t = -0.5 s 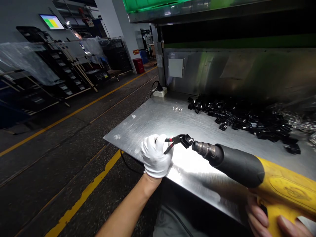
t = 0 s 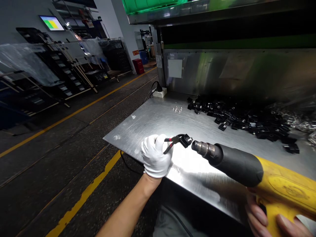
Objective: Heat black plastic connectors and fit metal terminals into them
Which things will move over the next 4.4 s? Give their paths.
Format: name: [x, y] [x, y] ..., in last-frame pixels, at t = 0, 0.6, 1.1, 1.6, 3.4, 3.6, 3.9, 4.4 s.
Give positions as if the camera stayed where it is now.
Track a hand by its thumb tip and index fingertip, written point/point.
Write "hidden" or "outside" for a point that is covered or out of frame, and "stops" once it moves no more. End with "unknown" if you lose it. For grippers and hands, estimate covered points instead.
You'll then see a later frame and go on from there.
yellow heat gun: hidden [199, 142] [149, 124] [153, 122] stops
red and black pliers: [172, 141] [132, 165] [113, 203] [136, 206] [205, 164] [209, 163] [217, 163] [214, 160]
black plastic connector: [186, 141] [132, 152] [124, 190] [139, 187] [201, 153] [206, 152] [214, 151] [210, 149]
metal hex key: hidden [246, 178] [246, 178] [246, 178] [226, 145] [226, 147] stops
small metal terminal: [189, 140] [132, 150] [126, 187] [140, 182] [201, 150] [206, 149] [215, 147] [211, 146]
left hand: [168, 143]/[165, 138] [139, 159]/[137, 157] [120, 193]/[119, 192] [148, 206]/[154, 206] [207, 161]/[198, 157] unknown

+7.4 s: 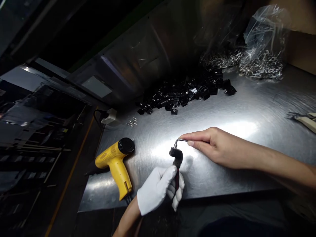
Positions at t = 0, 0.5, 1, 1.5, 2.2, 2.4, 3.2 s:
red and black pliers: [177, 170] [179, 171] [180, 173] [170, 187] [167, 180] [169, 185] [174, 191]
black plastic connector: [175, 153] [179, 153] [181, 156] [165, 168] [160, 162] [164, 167] [175, 174]
metal hex key: [182, 140] [186, 141] [190, 143] [175, 155] [169, 152] [172, 156] [184, 159]
small metal terminal: [175, 147] [179, 146] [181, 149] [165, 160] [160, 155] [164, 159] [175, 165]
left hand: [176, 166]/[183, 189] [179, 166]/[184, 191] [179, 169]/[183, 195] [164, 182]/[179, 208] [161, 178]/[179, 200] [162, 183]/[177, 206] [171, 190]/[176, 214]
right hand: [190, 143]/[177, 137] [192, 145]/[181, 138] [197, 147]/[183, 142] [185, 160]/[169, 152] [178, 160]/[167, 149] [179, 163]/[168, 152] [192, 161]/[177, 159]

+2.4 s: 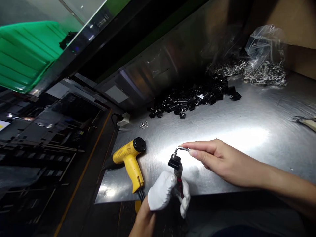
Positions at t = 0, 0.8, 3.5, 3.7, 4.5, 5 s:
red and black pliers: [179, 178] [183, 184] [294, 180] [201, 174] [189, 161] [191, 152]
black plastic connector: [174, 162] [183, 169] hidden hidden hidden hidden
metal hex key: [183, 149] [192, 152] hidden [223, 145] [212, 142] [222, 141]
small metal terminal: [174, 156] [184, 161] hidden hidden [204, 147] [204, 147]
left hand: [173, 175]/[186, 198] [181, 181]/[185, 205] [302, 193]/[284, 169] [211, 184]/[205, 179] [193, 169]/[183, 172] [198, 159]/[179, 166]
right hand: [189, 153]/[178, 147] [199, 153]/[186, 153] unknown

